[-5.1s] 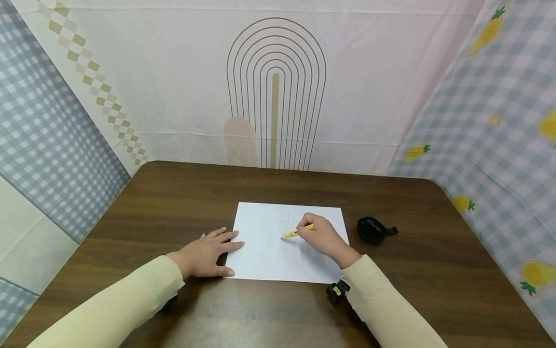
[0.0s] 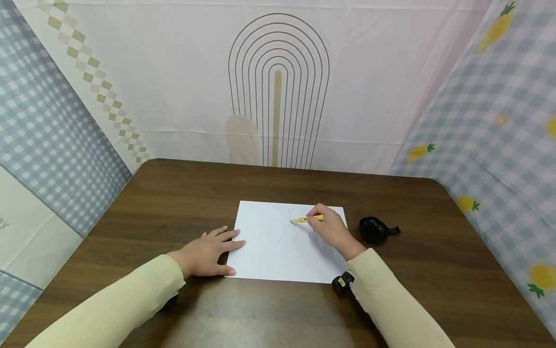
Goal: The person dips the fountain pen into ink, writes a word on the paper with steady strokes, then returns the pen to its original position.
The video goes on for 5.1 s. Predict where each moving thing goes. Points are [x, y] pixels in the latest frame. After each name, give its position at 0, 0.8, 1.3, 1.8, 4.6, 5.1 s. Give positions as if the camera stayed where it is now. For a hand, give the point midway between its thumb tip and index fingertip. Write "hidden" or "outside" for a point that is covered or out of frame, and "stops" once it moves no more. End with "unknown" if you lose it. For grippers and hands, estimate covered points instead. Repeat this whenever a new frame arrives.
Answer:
yellow fountain pen: [308, 219] [309, 221] [309, 223] [312, 224] [327, 241] [331, 242]
right hand: [310, 218] [311, 220] [312, 221] [315, 224] [330, 240] [333, 242]

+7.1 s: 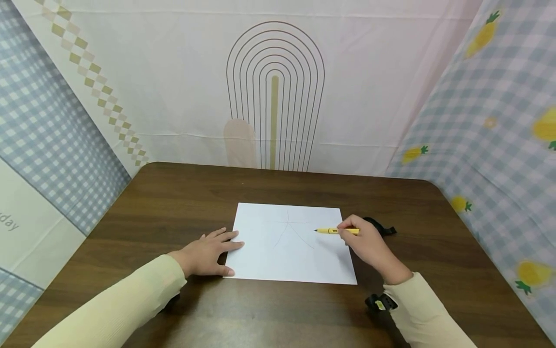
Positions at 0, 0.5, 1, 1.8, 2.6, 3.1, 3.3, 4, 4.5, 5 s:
yellow fountain pen: [338, 231] [347, 225] [359, 224] [380, 225] [392, 227] [394, 230] [397, 231] [401, 233] [404, 235] [404, 237]
right hand: [340, 230] [349, 224] [361, 222] [381, 221] [392, 224] [396, 229] [398, 231] [405, 233] stops

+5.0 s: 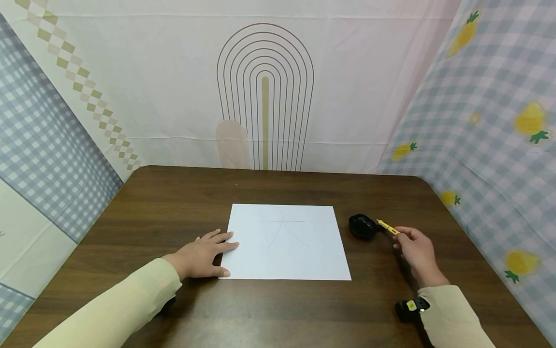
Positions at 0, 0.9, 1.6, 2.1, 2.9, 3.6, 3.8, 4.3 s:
yellow fountain pen: [395, 232] [393, 235] [391, 237] [389, 239] [390, 242] stops
right hand: [398, 232] [397, 236] [394, 239] [393, 240] [392, 241] stops

